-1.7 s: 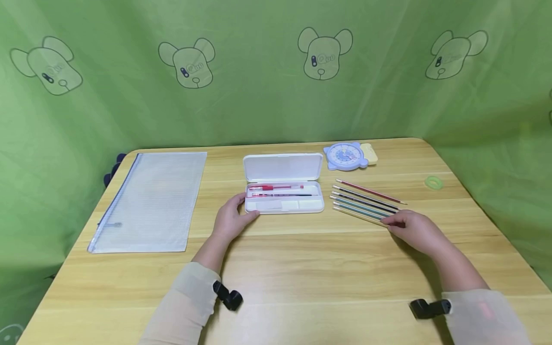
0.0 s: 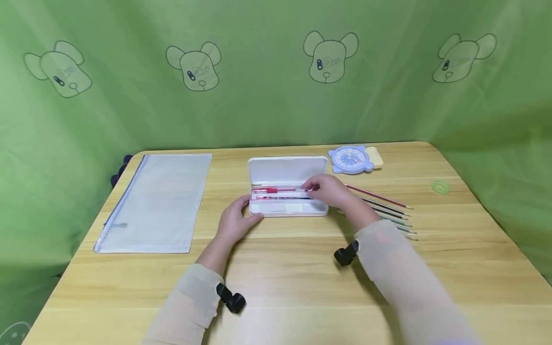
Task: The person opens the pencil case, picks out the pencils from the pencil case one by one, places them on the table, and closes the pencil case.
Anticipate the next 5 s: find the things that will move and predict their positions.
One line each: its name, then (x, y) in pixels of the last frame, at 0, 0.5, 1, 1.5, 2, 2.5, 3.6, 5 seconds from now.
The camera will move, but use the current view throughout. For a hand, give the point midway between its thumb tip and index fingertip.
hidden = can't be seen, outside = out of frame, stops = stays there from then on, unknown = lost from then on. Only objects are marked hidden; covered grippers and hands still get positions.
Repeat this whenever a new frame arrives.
dark blue pencil: (291, 198) (290, 198) (291, 196) (293, 190) (309, 187) (350, 199) (376, 231) (376, 230)
right hand: (319, 191) (314, 194) (314, 194) (314, 190) (336, 187) (375, 202) (403, 234) (346, 169)

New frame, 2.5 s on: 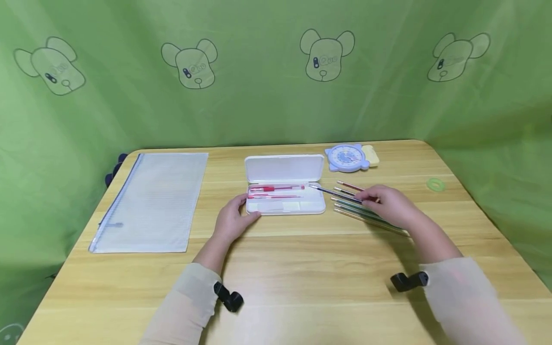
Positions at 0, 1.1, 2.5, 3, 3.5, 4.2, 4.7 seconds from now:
dark blue pencil: (347, 197) (372, 228) stops
right hand: (371, 199) (398, 231) (343, 167) (336, 166) (336, 189) (334, 198) (334, 200)

